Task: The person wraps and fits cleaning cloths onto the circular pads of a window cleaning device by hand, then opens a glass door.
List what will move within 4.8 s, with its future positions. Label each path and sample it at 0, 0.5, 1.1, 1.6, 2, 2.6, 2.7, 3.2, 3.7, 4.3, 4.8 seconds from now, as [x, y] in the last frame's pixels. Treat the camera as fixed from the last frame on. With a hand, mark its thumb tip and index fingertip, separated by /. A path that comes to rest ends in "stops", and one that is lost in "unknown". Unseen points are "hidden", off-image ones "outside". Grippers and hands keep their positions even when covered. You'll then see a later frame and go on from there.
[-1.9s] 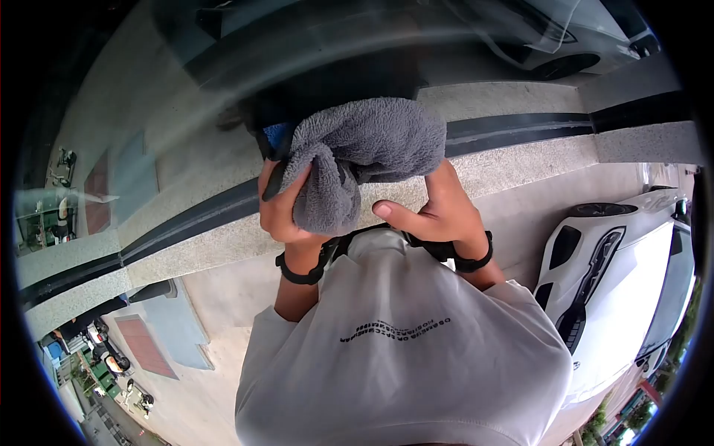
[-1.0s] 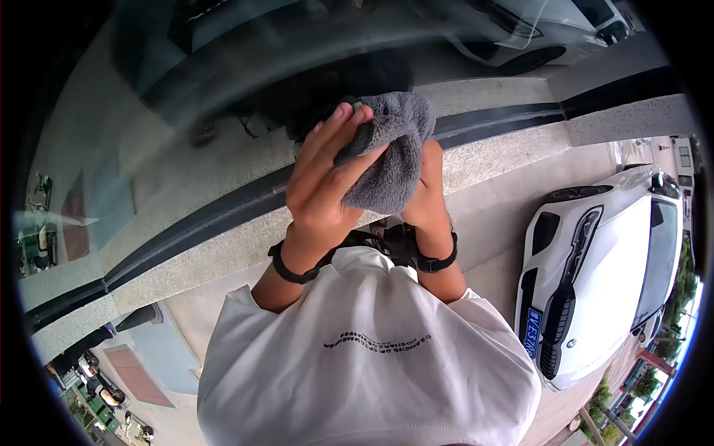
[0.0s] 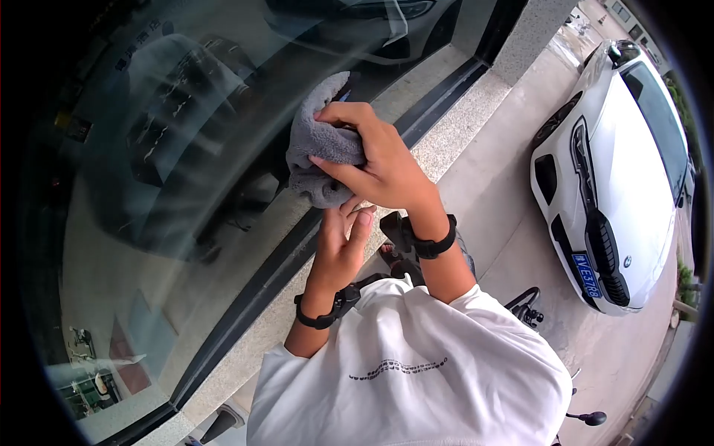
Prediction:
gray and blue microfiber cloth: [321, 145] [368, 152] [369, 196] [355, 209] [345, 219] [263, 304] [266, 302] [297, 270] [271, 302] [338, 215] [271, 290]
left hand: [365, 213]/[353, 176] [363, 175]/[373, 168] [373, 205]/[360, 200] [362, 223]/[344, 209] [352, 236]/[331, 219] [266, 311]/[246, 311] [271, 311]/[248, 308] [302, 284]/[280, 276] [239, 333]/[244, 321] [315, 258]/[299, 255] [273, 300]/[261, 302]
right hand: [321, 160]/[323, 115] [370, 146]/[383, 132] [397, 220]/[386, 205] [395, 211]/[385, 199] [417, 177]/[407, 164] [413, 177]/[411, 177] [411, 179]/[409, 178] [318, 285]/[291, 271] [302, 277]/[294, 267] [370, 187]/[362, 190] [293, 309]/[292, 300]

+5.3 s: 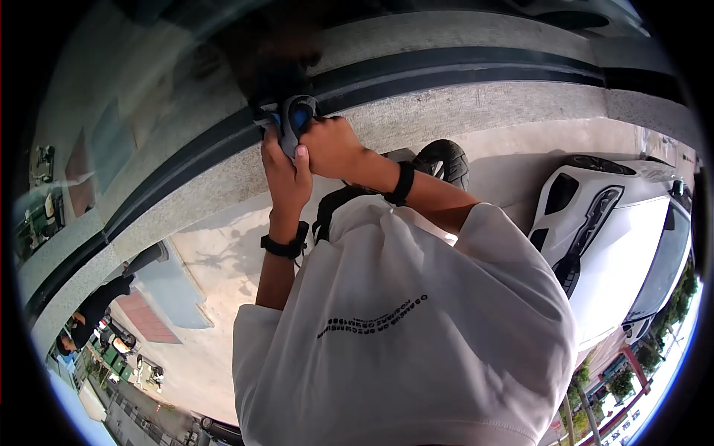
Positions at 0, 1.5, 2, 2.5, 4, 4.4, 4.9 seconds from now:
gray and blue microfiber cloth: [290, 120] [274, 128] [176, 174] [218, 149] [181, 175] [136, 213] [150, 202]
left hand: [303, 147]/[276, 124] [270, 155]/[259, 137] [167, 184]/[172, 182] [230, 155]/[213, 149] [184, 202]/[181, 191] [141, 224]/[134, 217] [161, 218]/[148, 205]
right hand: [307, 155]/[314, 147] [276, 145]/[282, 138] [199, 198]/[190, 184] [237, 177]/[233, 166] [192, 199]/[188, 180] [152, 223]/[147, 214] [163, 217]/[164, 207]

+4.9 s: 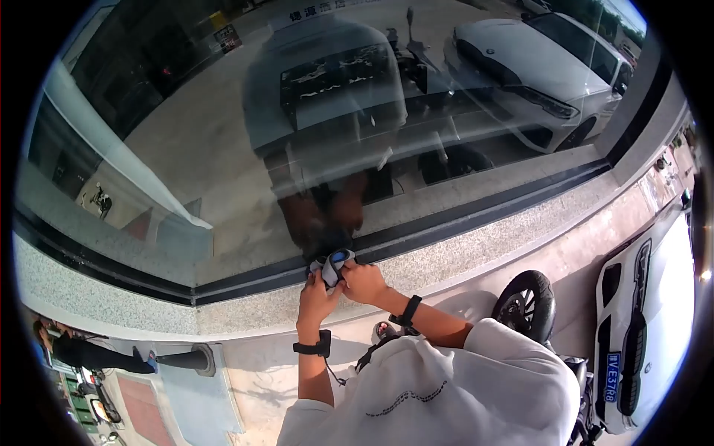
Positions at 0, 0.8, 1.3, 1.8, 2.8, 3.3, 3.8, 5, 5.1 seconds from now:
gray and blue microfiber cloth: [332, 265] [435, 233] [328, 262] [220, 299] [96, 218] [114, 247] [145, 274] [150, 258] [139, 257]
left hand: [342, 284]/[322, 271] [439, 254]/[426, 243] [326, 281]/[317, 266] [221, 306]/[210, 301] [39, 210]/[30, 202] [125, 242]/[104, 232] [165, 274]/[149, 261] [137, 243]/[125, 235] [119, 237]/[105, 228]
right hand: [345, 285]/[348, 276] [441, 255]/[444, 247] [330, 285]/[336, 278] [238, 324]/[232, 307] [90, 238]/[67, 219] [162, 293]/[144, 277] [171, 291]/[158, 266] [157, 253]/[158, 227] [157, 248]/[156, 224]

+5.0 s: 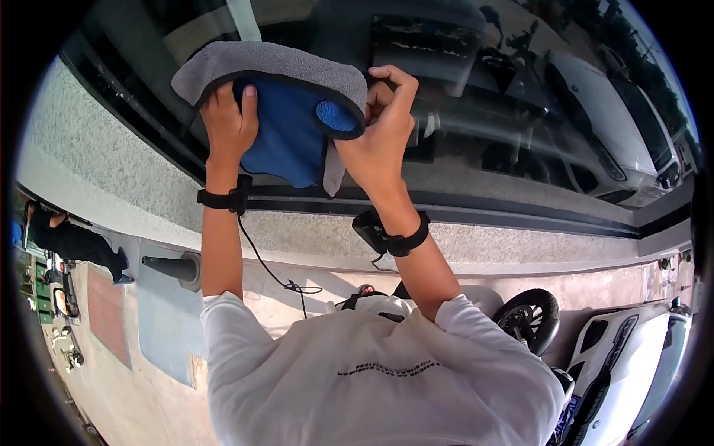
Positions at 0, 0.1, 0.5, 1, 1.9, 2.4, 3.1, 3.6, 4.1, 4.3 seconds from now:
gray and blue microfiber cloth: [284, 111] [270, 101] [241, 79] [235, 146] [244, 145] [250, 155] [371, 161] [370, 92] [370, 170] [363, 182]
left hand: [252, 89]/[235, 70] [230, 66]/[211, 43] [200, 32]/outside [222, 136]/[186, 125] [220, 125]/[193, 120] [223, 122]/[174, 117] [368, 159]/[354, 130] [317, 99]/[267, 60] [352, 178]/[367, 150] [345, 177]/[359, 161]
right hand: [329, 106]/[373, 72] [335, 98]/[375, 65] [264, 94]/[235, 110] [249, 175]/[256, 137] [273, 173]/[281, 123] [293, 201]/[291, 178] [374, 183]/[385, 157] [411, 97]/[454, 66] [381, 196]/[374, 168] [369, 225]/[371, 198]

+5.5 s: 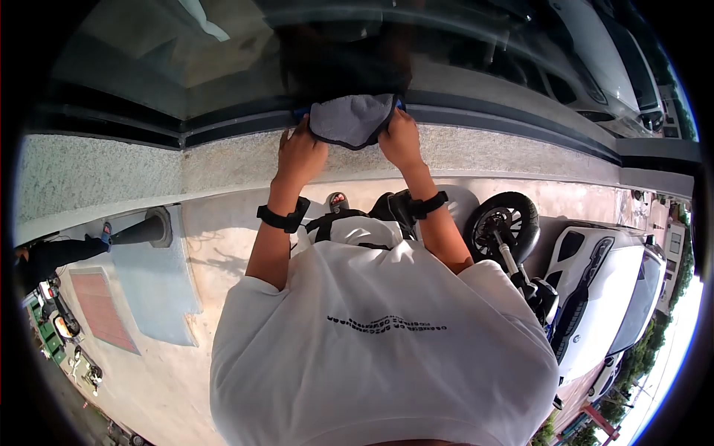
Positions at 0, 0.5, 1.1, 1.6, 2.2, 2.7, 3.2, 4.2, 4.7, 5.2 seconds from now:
gray and blue microfiber cloth: [351, 119] [261, 126] [420, 118] [348, 110] [341, 118] [479, 125] [398, 117] [518, 131] [492, 124] [424, 115]
left hand: [319, 141]/[320, 118] [237, 138]/[227, 125] [397, 140]/[381, 134] [362, 151]/[360, 135] [343, 138]/[334, 142] [458, 141]/[473, 126] [390, 123]/[387, 112] [510, 154]/[519, 135] [486, 146]/[491, 128] [414, 134]/[414, 115]
right hand: [382, 126]/[381, 112] [298, 130]/[293, 114] [460, 108]/[465, 102] [341, 130]/[340, 108] [352, 146]/[337, 104] [471, 139]/[488, 116] [402, 134]/[408, 108] [518, 135]/[528, 126] [490, 130]/[506, 122] [421, 127]/[438, 112]

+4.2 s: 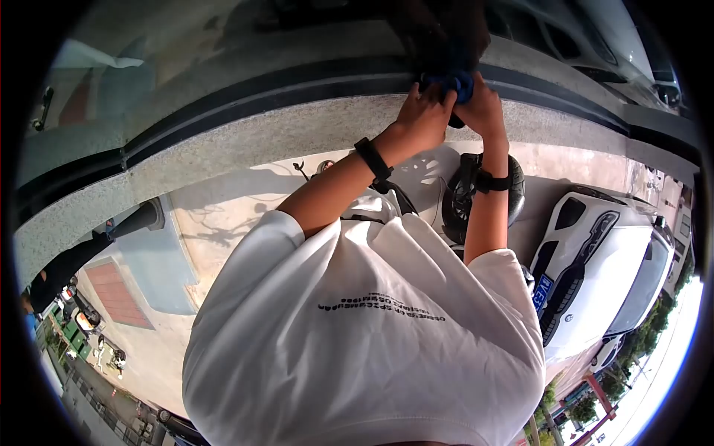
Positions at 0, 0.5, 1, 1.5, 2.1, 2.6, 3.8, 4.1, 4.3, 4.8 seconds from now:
gray and blue microfiber cloth: [448, 88] [398, 85] [294, 97] [235, 114] [353, 87] [485, 90] [413, 95] [311, 105] [297, 107] [428, 88]
left hand: [436, 120]/[448, 94] [391, 116]/[393, 91] [286, 121]/[283, 101] [236, 133]/[230, 116] [348, 112]/[345, 92] [476, 112]/[476, 96] [399, 109]/[399, 84] [311, 118]/[295, 96] [292, 114]/[277, 94] [416, 102]/[410, 73]
right hand: [448, 94]/[466, 80] [398, 93]/[423, 79] [298, 110]/[307, 90] [246, 126]/[248, 108] [360, 107]/[374, 89] [487, 104]/[503, 95] [414, 109]/[430, 87] [326, 115]/[329, 92] [313, 115]/[314, 90] [435, 106]/[449, 84]

